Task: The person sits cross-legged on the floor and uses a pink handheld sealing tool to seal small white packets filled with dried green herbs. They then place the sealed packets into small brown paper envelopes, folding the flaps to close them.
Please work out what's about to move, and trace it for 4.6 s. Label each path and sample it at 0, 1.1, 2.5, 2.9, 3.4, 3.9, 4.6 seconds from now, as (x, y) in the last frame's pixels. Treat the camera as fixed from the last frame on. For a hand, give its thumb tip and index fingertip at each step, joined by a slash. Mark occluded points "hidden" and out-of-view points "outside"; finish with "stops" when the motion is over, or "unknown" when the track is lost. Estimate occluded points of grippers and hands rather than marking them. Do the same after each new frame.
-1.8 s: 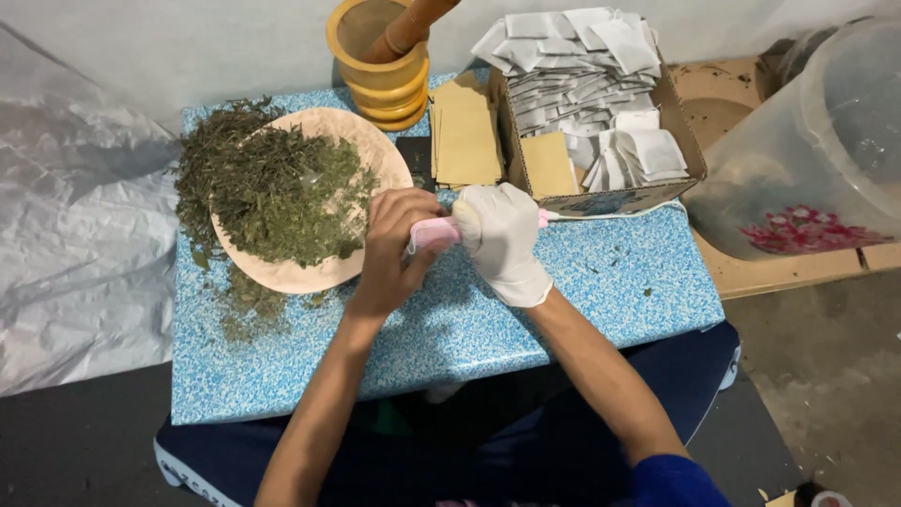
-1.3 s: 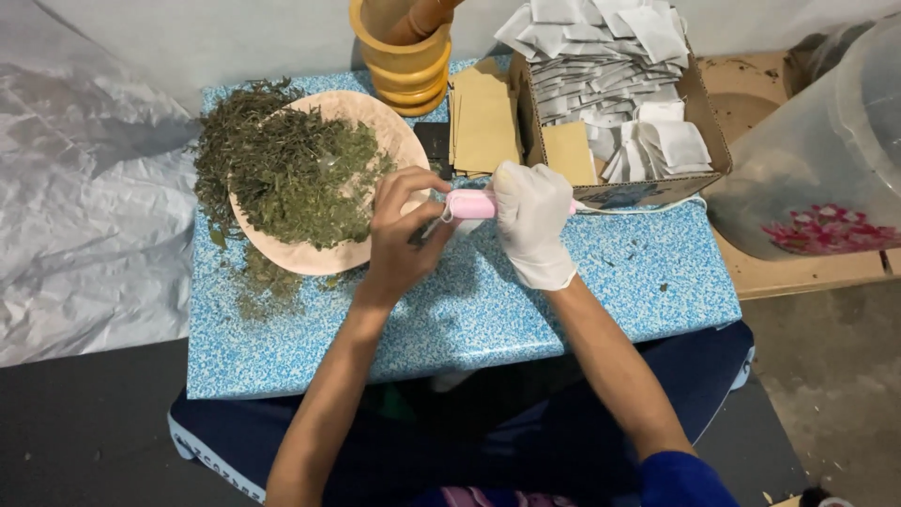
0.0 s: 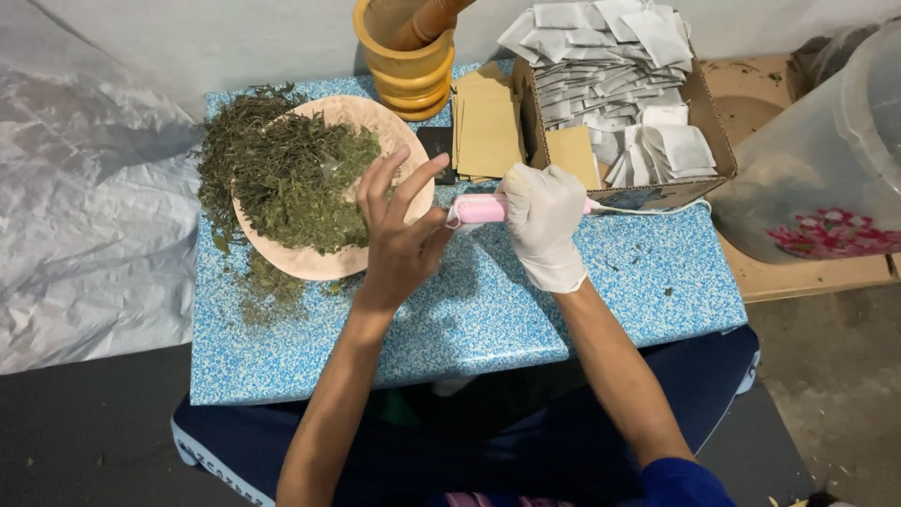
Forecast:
pink handheld heat sealer: (518, 207) (527, 204) (545, 204) (566, 192) (541, 195) (512, 209) (513, 209)
small white herb packet: (462, 217) (461, 212) (461, 211) (423, 193) (449, 203) (474, 213) (478, 225)
left hand: (464, 213)/(449, 218) (465, 211)/(441, 220) (456, 206)/(437, 214) (417, 188)/(404, 205) (428, 198)/(430, 211) (456, 210)/(459, 218) (463, 213)/(461, 220)
right hand: (505, 179)/(502, 197) (490, 195)/(517, 195) (523, 177)/(531, 193) (584, 149)/(556, 182) (556, 163)/(526, 182) (518, 190)/(498, 195) (508, 185)/(498, 195)

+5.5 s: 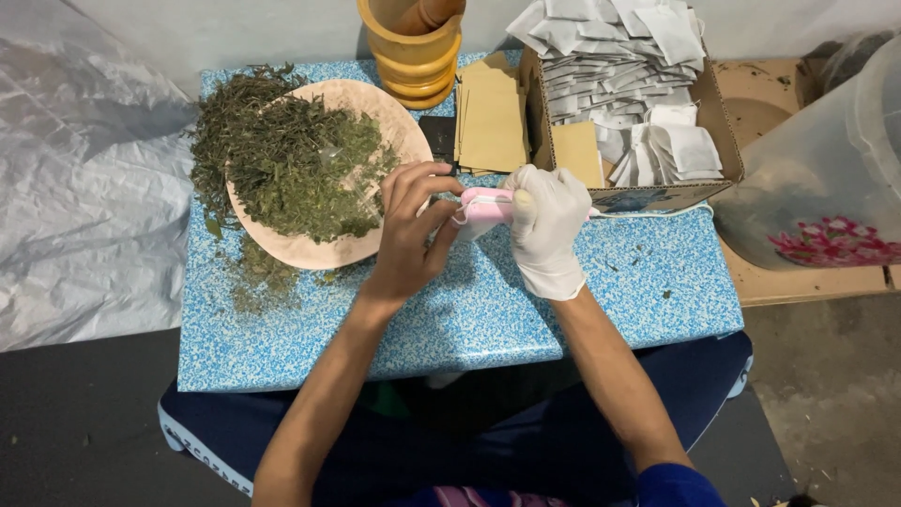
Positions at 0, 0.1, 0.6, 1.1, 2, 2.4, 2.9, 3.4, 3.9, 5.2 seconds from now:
pink handheld heat sealer: (518, 207) (518, 206) (498, 222) (498, 218) (518, 213) (520, 213) (521, 211) (525, 211) (528, 212) (486, 245)
small white herb packet: (480, 220) (480, 219) (451, 233) (453, 230) (474, 223) (471, 221) (470, 220) (468, 218) (462, 213) (416, 200)
left hand: (466, 209)/(463, 216) (466, 207)/(463, 216) (481, 236)/(474, 211) (477, 229)/(481, 210) (480, 218)/(464, 221) (476, 216)/(462, 223) (474, 214)/(458, 221) (477, 214)/(457, 220) (470, 211)/(448, 220) (413, 180)/(404, 191)
right hand: (516, 200)/(508, 205) (514, 198)/(507, 204) (472, 231)/(485, 226) (483, 216)/(488, 212) (504, 183)/(503, 201) (507, 180)/(504, 201) (513, 180)/(506, 201) (514, 179)/(508, 200) (516, 181)/(511, 201) (433, 248)/(477, 239)

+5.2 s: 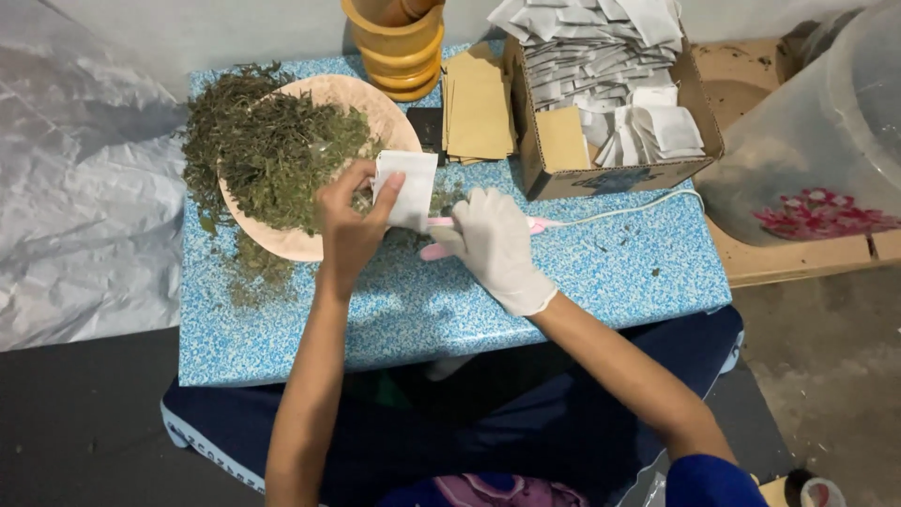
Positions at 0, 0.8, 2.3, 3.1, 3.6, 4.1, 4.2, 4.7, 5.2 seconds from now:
small white herb packet: (404, 190) (460, 236) stops
small brown paper envelope: (479, 111) (479, 111) (479, 111) (479, 100) (476, 96) (465, 104) (459, 113) (432, 138) (439, 167)
left hand: (400, 170)/(391, 182) (467, 221)/(461, 209) (481, 146)/(460, 115) (475, 147)/(459, 115) (465, 156)/(456, 106) (451, 127)/(453, 114) (444, 123)/(448, 115) (375, 143)/(394, 137) (388, 162)/(392, 148)
right hand: (423, 238)/(466, 227) (505, 182)/(491, 190) (446, 144)/(476, 103) (455, 147)/(477, 103) (459, 149)/(474, 100) (454, 175)/(476, 92) (466, 173)/(503, 84) (502, 145)/(493, 107) (488, 187)/(490, 208)

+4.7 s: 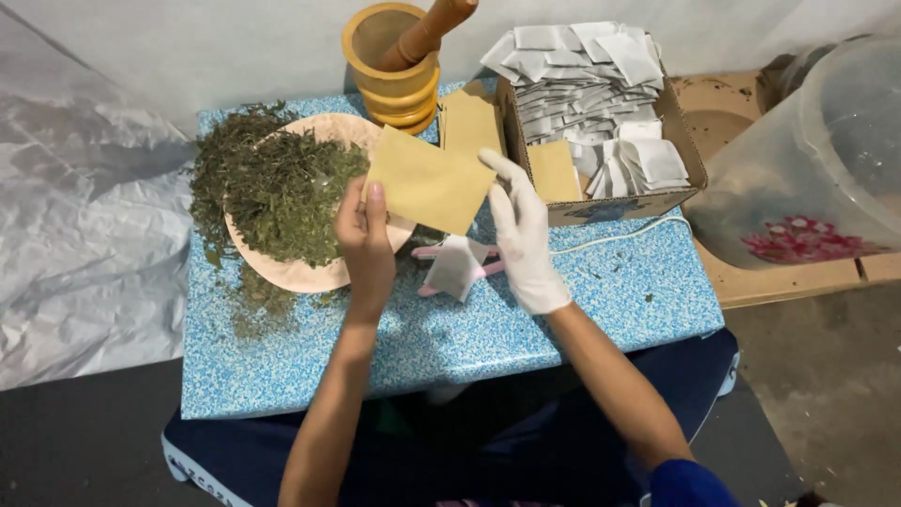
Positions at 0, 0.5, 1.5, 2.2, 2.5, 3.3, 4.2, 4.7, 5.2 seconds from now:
small brown paper envelope: (428, 180) (435, 207) (428, 232) (445, 235) (462, 234) (467, 224) (466, 218) (461, 218) (446, 218)
left hand: (374, 186)/(392, 179) (386, 204)/(391, 190) (470, 256)/(482, 202) (500, 270)/(482, 202) (494, 271)/(460, 251) (472, 261)/(458, 254) (467, 252)/(465, 252) (474, 264)/(471, 259) (480, 258)/(474, 259)
right hand: (495, 186)/(486, 151) (483, 224)/(485, 244) (460, 243)/(464, 259) (476, 233)/(477, 243) (464, 247)/(475, 253) (468, 250)/(477, 255) (464, 247)/(469, 243) (483, 259)/(473, 219) (478, 246)/(462, 256)

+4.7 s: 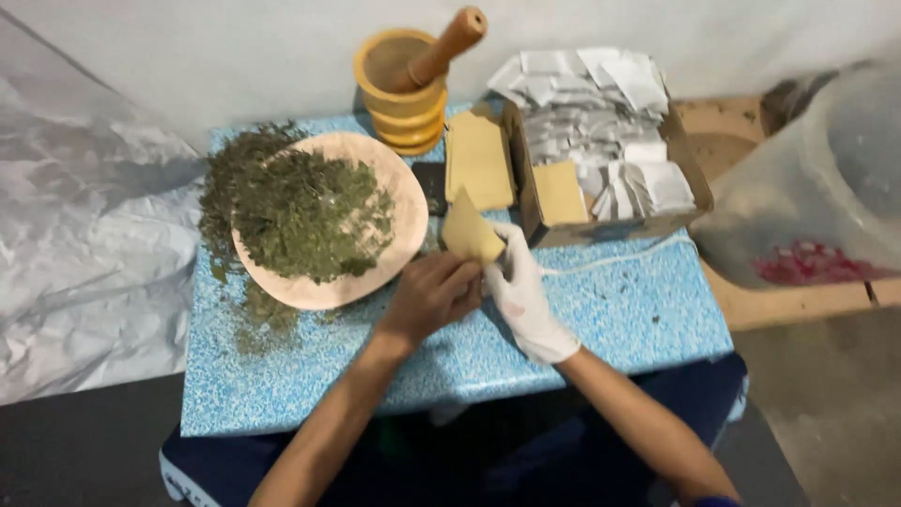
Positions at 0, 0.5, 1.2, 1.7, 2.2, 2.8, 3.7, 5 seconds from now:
small brown paper envelope: (469, 230) (455, 230) (451, 225) (461, 243) (460, 247) (471, 263) (475, 267) (479, 269)
left hand: (482, 277)/(478, 271) (487, 270)/(482, 271) (490, 272)/(485, 246) (483, 262)/(476, 206) (486, 302)/(475, 206) (462, 290)/(491, 221) (495, 281)/(489, 230) (495, 291)/(483, 232)
right hand: (490, 271)/(481, 231) (486, 258)/(469, 268) (490, 256)/(479, 226) (478, 265)/(459, 249) (463, 255)/(451, 238) (460, 272)/(455, 267) (470, 275)/(475, 260) (477, 283)/(480, 270)

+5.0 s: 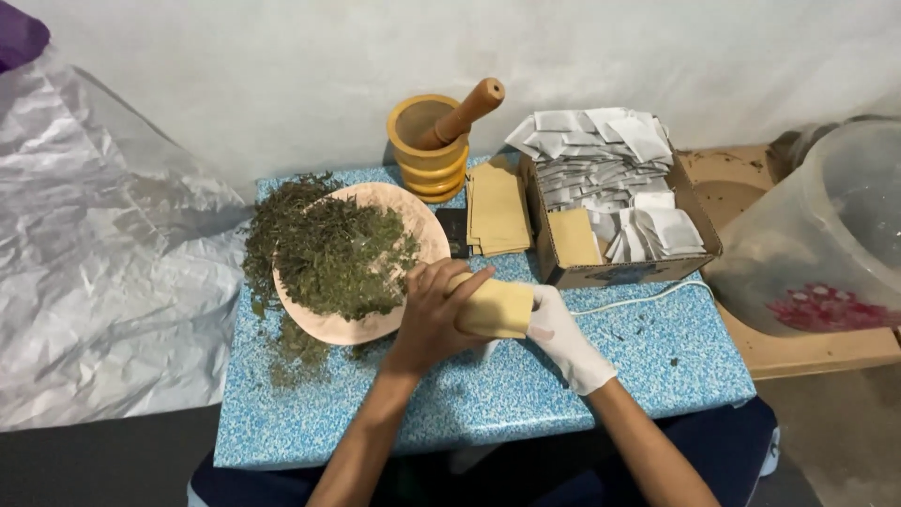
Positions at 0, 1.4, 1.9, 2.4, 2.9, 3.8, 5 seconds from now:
small white herb packet: (481, 335) (481, 335) (481, 335) (481, 335) (481, 326) (506, 280) (502, 278)
small brown paper envelope: (490, 306) (484, 305) (471, 295) (460, 282) (460, 283) (458, 281) (453, 275)
left hand: (506, 327)/(493, 271) (521, 337)/(509, 270) (503, 324)/(486, 262) (498, 313)/(475, 250) (498, 315)/(473, 252) (498, 302)/(463, 249) (490, 296)/(462, 242)
right hand: (488, 319)/(491, 306) (498, 307)/(498, 312) (501, 285)/(500, 311) (481, 307)/(495, 289) (489, 326)/(489, 271) (523, 267)/(528, 264) (528, 273)/(534, 255)

